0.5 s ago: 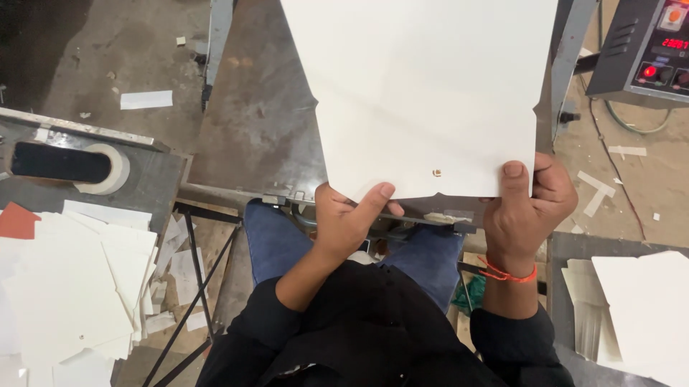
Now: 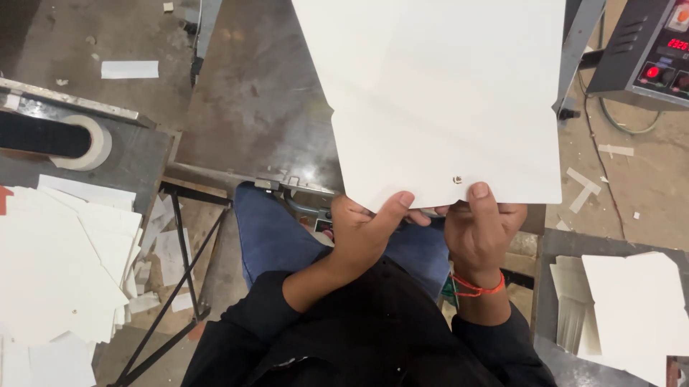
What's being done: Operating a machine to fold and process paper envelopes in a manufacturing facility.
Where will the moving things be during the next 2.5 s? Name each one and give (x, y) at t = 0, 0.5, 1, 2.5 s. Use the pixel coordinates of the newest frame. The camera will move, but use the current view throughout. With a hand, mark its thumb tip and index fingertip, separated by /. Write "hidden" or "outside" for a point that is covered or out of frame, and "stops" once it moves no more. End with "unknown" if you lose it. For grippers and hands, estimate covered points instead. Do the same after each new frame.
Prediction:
white die-cut paper sheets joined by an eyelet: (441, 97) (425, 103) (423, 107) (400, 110)
left hand: (407, 195)/(416, 195) (399, 194)/(411, 193) (399, 199)/(408, 207) (399, 203)/(401, 202)
right hand: (479, 183)/(460, 182) (469, 183)/(453, 183) (467, 187)/(454, 187) (459, 177)/(443, 188)

